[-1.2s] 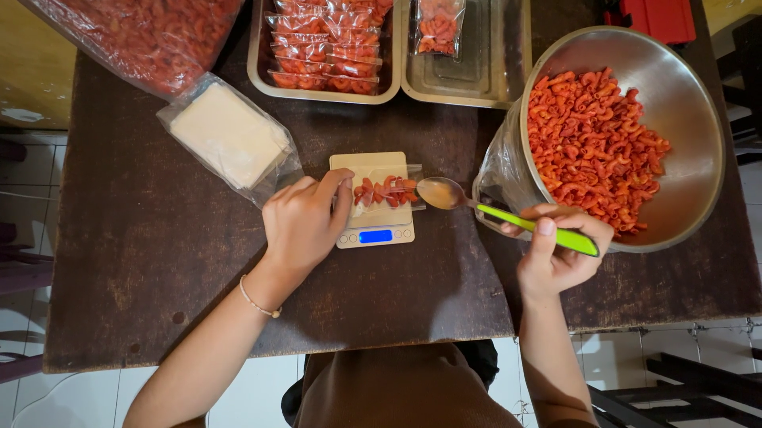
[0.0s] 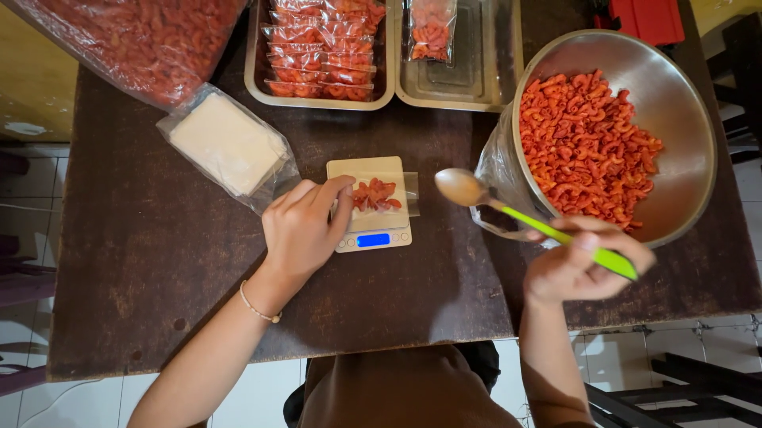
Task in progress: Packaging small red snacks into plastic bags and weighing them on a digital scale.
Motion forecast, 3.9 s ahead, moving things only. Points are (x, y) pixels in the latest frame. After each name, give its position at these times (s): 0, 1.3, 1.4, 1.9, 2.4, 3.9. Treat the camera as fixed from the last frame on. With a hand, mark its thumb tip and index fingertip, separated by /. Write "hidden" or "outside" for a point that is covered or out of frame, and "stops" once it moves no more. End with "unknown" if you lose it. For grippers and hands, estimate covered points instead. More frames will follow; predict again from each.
metal spoon with green handle: (533, 222) (603, 192) (603, 192) (615, 195) (575, 218) (485, 221)
small red snack piece: hidden (527, 149) (528, 149) (535, 145) (476, 168) hidden
right hand: (593, 239)/(598, 238) (647, 200)/(657, 210) (647, 202)/(657, 209) (676, 208)/(674, 216) (647, 231)/(652, 240) (517, 228)/(528, 233)

